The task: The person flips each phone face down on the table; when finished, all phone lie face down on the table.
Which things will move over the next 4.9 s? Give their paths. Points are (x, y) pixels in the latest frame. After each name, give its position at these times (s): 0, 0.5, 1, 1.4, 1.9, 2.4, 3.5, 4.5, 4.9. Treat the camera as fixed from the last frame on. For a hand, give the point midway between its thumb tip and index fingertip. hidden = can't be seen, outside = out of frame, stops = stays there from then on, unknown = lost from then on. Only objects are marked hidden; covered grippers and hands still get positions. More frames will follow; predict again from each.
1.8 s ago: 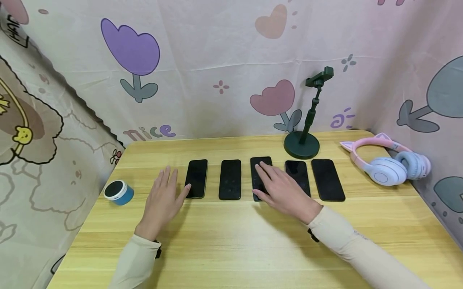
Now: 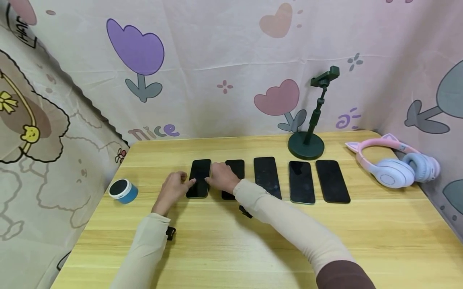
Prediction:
right hand: (204, 182) (201, 181) (199, 180) (197, 181) (196, 182) (197, 179) (193, 179) (189, 176) (188, 176)

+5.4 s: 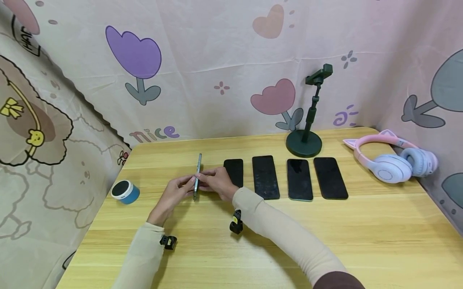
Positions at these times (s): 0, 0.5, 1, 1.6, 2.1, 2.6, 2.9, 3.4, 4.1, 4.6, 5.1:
left hand: (190, 177) (192, 180) (190, 184) (188, 184) (188, 181) (198, 176) (205, 175) (215, 177) (221, 181) (220, 184) (218, 181)
right hand: (190, 175) (196, 176) (200, 181) (201, 186) (204, 181) (216, 174) (226, 171) (238, 173) (234, 180) stops

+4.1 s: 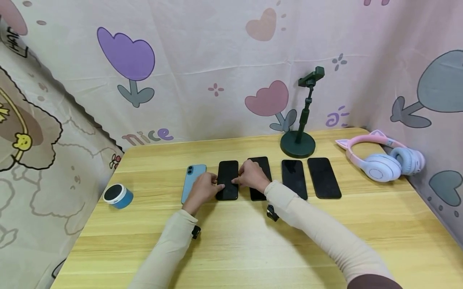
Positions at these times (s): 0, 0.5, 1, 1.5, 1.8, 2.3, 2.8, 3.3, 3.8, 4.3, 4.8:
black phone: (228, 181) (225, 181) (224, 181) (222, 182) stops
left hand: (216, 183) (215, 186) (213, 183) (208, 182) (205, 181) (203, 179) (204, 177) (206, 176) (207, 175) (211, 177) (213, 179)
right hand: (229, 182) (228, 184) (227, 185) (225, 184) (221, 184) (218, 185) (217, 183) (216, 182) (214, 182) stops

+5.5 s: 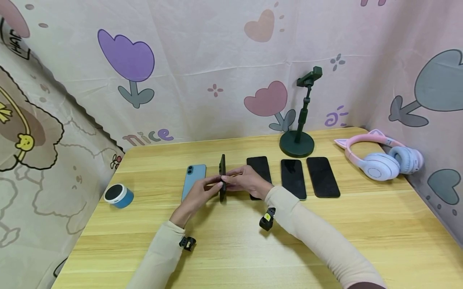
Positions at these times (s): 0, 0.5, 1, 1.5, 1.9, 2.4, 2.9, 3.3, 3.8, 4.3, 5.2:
left hand: (217, 181) (219, 184) (216, 186) (215, 188) (215, 184) (226, 179) (240, 185) (243, 185) (246, 185) (247, 182) (240, 180)
right hand: (218, 177) (223, 179) (222, 182) (223, 185) (227, 183) (243, 178) (261, 176) (264, 178) (263, 178) (260, 180) (255, 181)

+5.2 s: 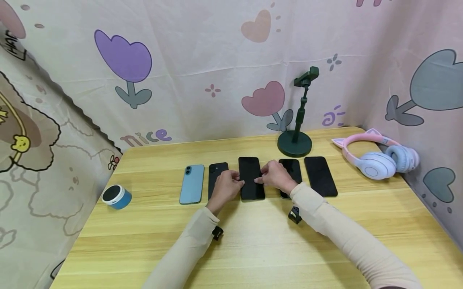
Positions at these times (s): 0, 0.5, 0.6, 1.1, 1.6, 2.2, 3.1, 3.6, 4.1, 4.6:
large dark navy phone: (252, 178) (247, 180) (246, 180) (243, 179) (242, 179) (243, 179) stops
right hand: (253, 181) (250, 184) (247, 184) (244, 179) (240, 179) (238, 178) (239, 176) (242, 175) (246, 174) (249, 174)

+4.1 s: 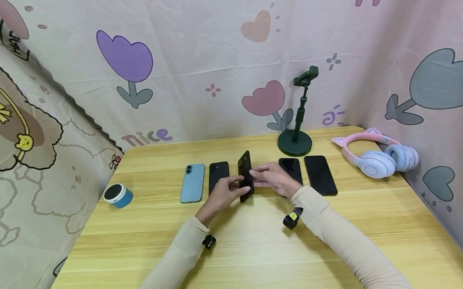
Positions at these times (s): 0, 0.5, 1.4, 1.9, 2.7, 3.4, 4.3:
left hand: (243, 183) (244, 185) (247, 186) (253, 180) (273, 187) stops
right hand: (246, 173) (249, 173) (254, 175) (266, 171) (294, 174) (294, 180) (290, 179)

